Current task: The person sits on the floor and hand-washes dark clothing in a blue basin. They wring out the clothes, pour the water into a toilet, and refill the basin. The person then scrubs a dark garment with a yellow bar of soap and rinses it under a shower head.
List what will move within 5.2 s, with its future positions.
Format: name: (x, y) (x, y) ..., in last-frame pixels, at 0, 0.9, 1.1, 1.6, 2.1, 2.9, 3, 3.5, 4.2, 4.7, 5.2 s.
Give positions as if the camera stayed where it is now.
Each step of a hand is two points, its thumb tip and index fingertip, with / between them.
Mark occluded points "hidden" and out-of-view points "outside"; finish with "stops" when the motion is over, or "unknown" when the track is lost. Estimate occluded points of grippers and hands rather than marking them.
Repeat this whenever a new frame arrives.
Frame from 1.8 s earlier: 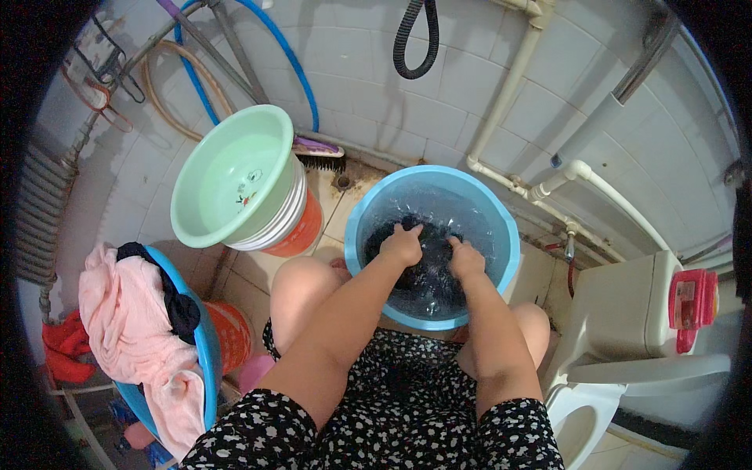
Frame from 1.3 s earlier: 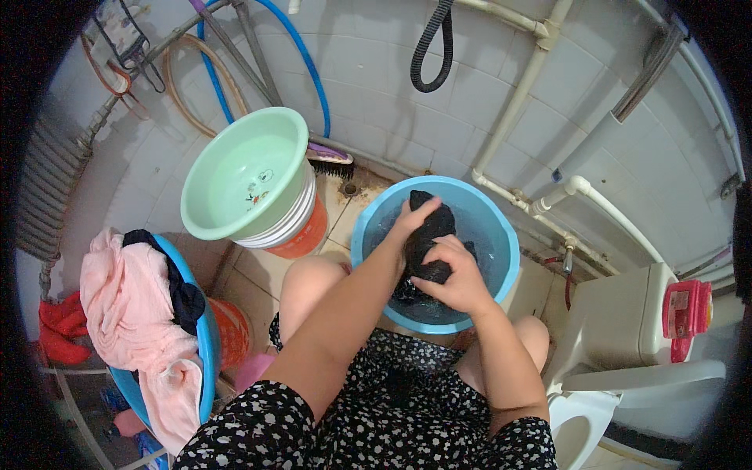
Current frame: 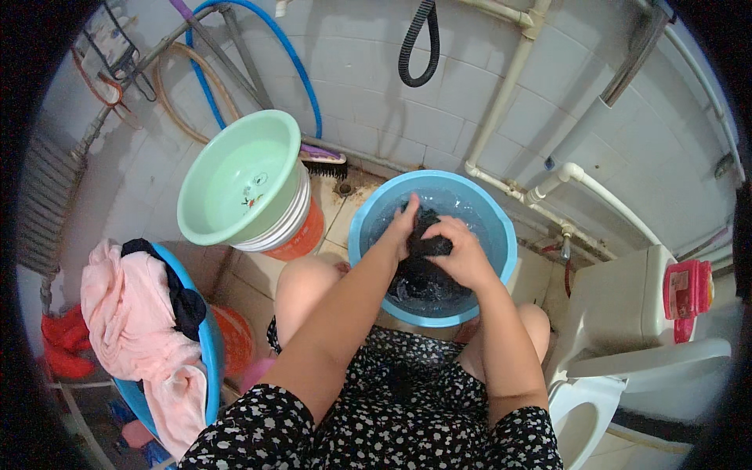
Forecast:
black garment: (425, 249) (450, 244) (452, 243) (427, 214) (417, 250) (444, 221) (445, 223) (454, 228) (447, 248) (464, 237) (483, 192)
left hand: (418, 196)/(411, 208) (454, 244)/(454, 195) (455, 232)/(459, 210) (410, 181)/(417, 181) (408, 221)/(396, 191) (427, 177)/(428, 178) (437, 179)/(430, 173) (467, 204)/(448, 184) (450, 242)/(463, 196) (441, 244)/(441, 207) (486, 131)/(482, 102)
right hand: (428, 257)/(429, 237) (449, 227)/(462, 204) (460, 232)/(479, 181) (451, 251)/(454, 238) (460, 262)/(466, 237) (481, 219)/(483, 186) (480, 219)/(483, 191) (478, 200)/(458, 202) (443, 239)/(452, 201) (482, 227)/(489, 195) (478, 227)/(509, 172)

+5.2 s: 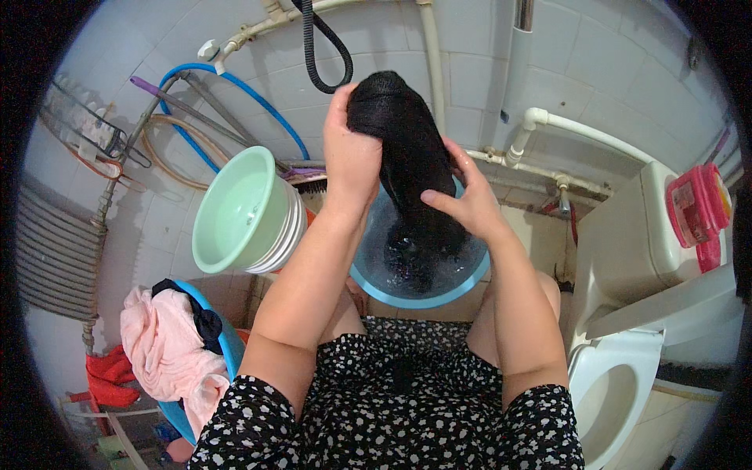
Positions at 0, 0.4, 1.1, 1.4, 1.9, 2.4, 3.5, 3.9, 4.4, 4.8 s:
black garment: (411, 164) (419, 217) (404, 184) (421, 192) (422, 199) (397, 205) (406, 224) (414, 209) (406, 214) (429, 215)
left hand: (386, 109)/(376, 85) (399, 179)/(405, 142) (396, 148)/(407, 102) (382, 163)/(400, 144) (439, 218)/(427, 181) (380, 205)/(407, 204) (401, 219)/(413, 175) (408, 211)/(410, 166) (401, 211)/(421, 198) (437, 233)/(429, 210)
right hand: (421, 199)/(443, 137) (432, 219)/(452, 146) (403, 228)/(400, 185) (423, 187)/(414, 173) (433, 166)/(420, 178) (440, 195)/(447, 159) (434, 237)/(430, 220) (433, 215)/(435, 190) (427, 218)/(438, 151) (442, 178)/(452, 167)

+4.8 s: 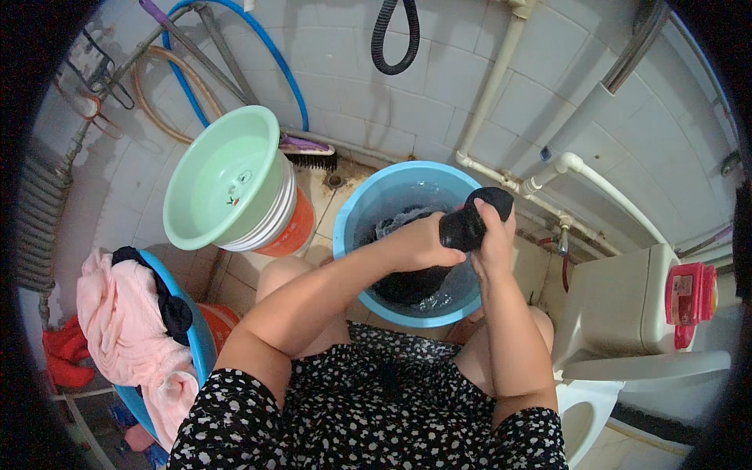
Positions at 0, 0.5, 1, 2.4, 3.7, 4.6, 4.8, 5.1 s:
black garment: (454, 237) (448, 236) (427, 239) (410, 200) (473, 164) (395, 179) (414, 182) (421, 185)
left hand: (460, 260)/(450, 229) (452, 265)/(459, 206) (440, 227)/(463, 202) (413, 156)/(413, 158) (484, 249)/(485, 172) (467, 176)/(466, 158) (489, 214)/(490, 185) (495, 214)/(481, 177)
right hand: (479, 203)/(488, 192) (464, 206)/(473, 198) (495, 214)/(487, 177) (428, 267)/(472, 205) (452, 212)/(467, 178) (420, 239)/(468, 167) (425, 209)/(448, 165) (431, 203)/(445, 171)

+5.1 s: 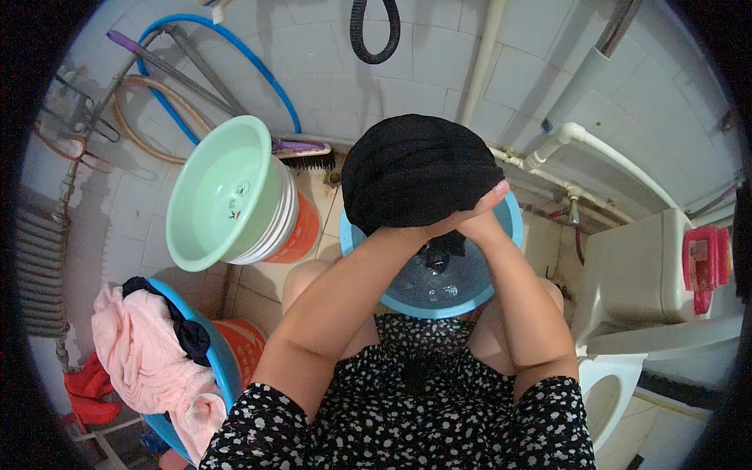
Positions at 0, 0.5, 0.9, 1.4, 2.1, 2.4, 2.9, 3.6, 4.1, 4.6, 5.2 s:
black garment: (421, 174) (395, 167) (375, 167) (385, 159) (439, 164) (415, 167) (430, 168) (427, 168) (438, 175) (416, 169) (394, 147)
left hand: (502, 195)/(483, 159) (454, 140)/(460, 161) (406, 110)/(421, 123) (343, 103)/(382, 104) (390, 115)/(419, 113) (366, 111)/(384, 117) (384, 120)/(412, 123) (412, 123)/(433, 118) (469, 184)/(461, 176) (371, 116)/(397, 120) (331, 110)/(367, 105)
right hand: (434, 191)/(444, 156) (419, 220)/(438, 162) (413, 259)/(436, 198) (446, 191)/(443, 183) (493, 146)/(467, 135) (473, 187)/(465, 171) (522, 150)/(484, 129) (501, 144)/(471, 136) (469, 169)/(451, 168) (516, 166)/(472, 158) (464, 181)/(449, 169)

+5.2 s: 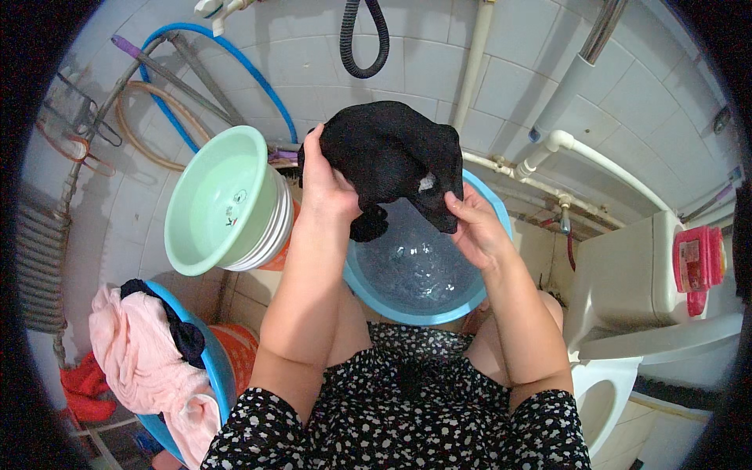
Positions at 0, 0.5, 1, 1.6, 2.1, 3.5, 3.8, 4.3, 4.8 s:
black garment: (383, 157) (380, 158) (384, 160) (378, 162) (380, 161) (413, 182) (392, 169) (439, 202) (428, 210)
left hand: (324, 122)/(358, 117) (333, 123)/(374, 125) (330, 115)/(372, 119) (337, 119)/(371, 125) (338, 121)/(374, 126) (457, 198)/(450, 184) (430, 162)/(424, 150) (479, 242)/(491, 196) (471, 258)/(483, 208)
right hand: (450, 190)/(437, 178) (447, 179)/(456, 160) (462, 183)/(455, 173) (445, 189)/(447, 178) (474, 178)/(462, 172) (460, 173)/(440, 179) (487, 185)/(431, 170) (501, 169)/(471, 156) (470, 187)/(448, 180)

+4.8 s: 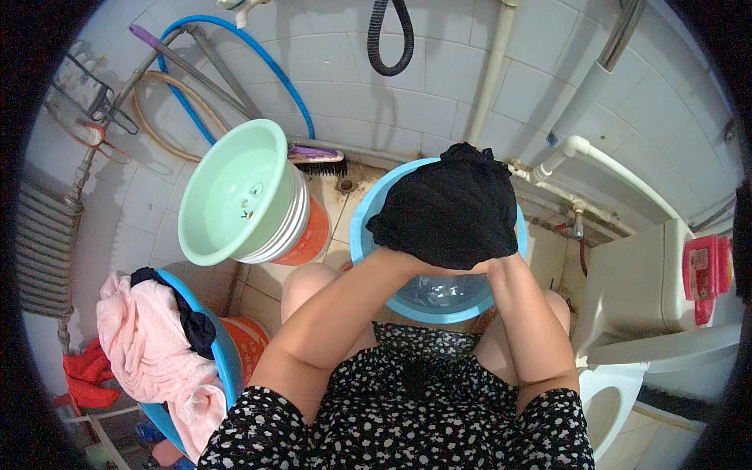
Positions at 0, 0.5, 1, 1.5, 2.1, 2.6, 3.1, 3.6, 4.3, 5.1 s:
black garment: (449, 209) (419, 186) (197, 104) (240, 195) (232, 200) stops
light blue plastic basin: (438, 241) (438, 241) (438, 241) (438, 241) (438, 240) (436, 240) (448, 247) (514, 388) outside outside
left hand: (490, 258)/(503, 208) (470, 224)/(458, 178) (274, 88)/(246, 75) (249, 178)/(235, 190) (371, 229)/(352, 206) (371, 220)/(359, 223) (346, 210)/(349, 197) (383, 323)/(418, 271) (568, 451)/(575, 438) (569, 465)/(562, 455)
right hand: (489, 188)/(468, 180) (488, 183)/(451, 180) (438, 182)/(419, 180) (456, 191)/(444, 187) (517, 206)/(522, 196) (507, 219)/(515, 226) (559, 236)/(554, 234) (643, 389)/(636, 367) unknown

